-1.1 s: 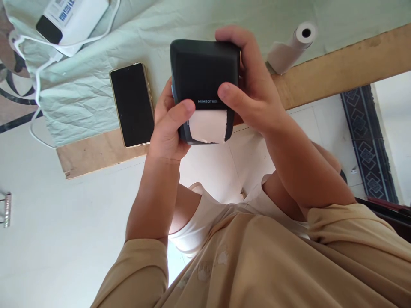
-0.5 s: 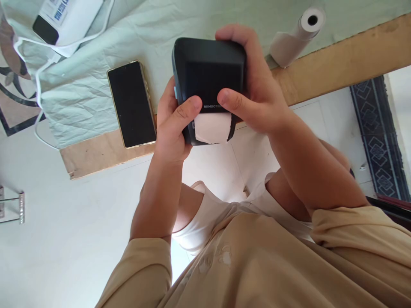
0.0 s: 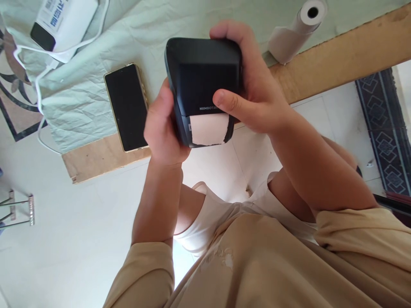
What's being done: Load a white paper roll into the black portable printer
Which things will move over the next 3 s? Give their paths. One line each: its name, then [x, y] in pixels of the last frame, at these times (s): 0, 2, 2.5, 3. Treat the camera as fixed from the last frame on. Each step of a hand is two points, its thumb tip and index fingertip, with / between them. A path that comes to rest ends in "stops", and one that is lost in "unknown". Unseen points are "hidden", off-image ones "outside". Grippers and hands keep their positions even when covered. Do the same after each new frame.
black portable printer: [204, 90] [190, 88] stops
small white paper roll with black core: [209, 128] [249, 46] [238, 51] [240, 58]
thicker white paper roll: [298, 32] hidden hidden [290, 33]
left hand: [163, 72]/[197, 81] [130, 56]/[188, 70] [129, 60]/[188, 46] [134, 59]/[187, 65]
right hand: [214, 103]/[212, 35] [242, 32]/[246, 25] [238, 70]/[236, 30] [279, 43]/outside

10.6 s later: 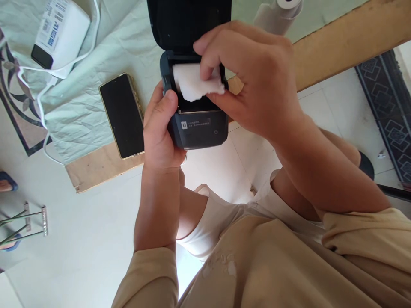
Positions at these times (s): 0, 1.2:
black portable printer: [195, 101] [183, 93]
small white paper roll with black core: [196, 80] [196, 130]
right hand: [218, 83]/[206, 81] [197, 105]/[186, 44]

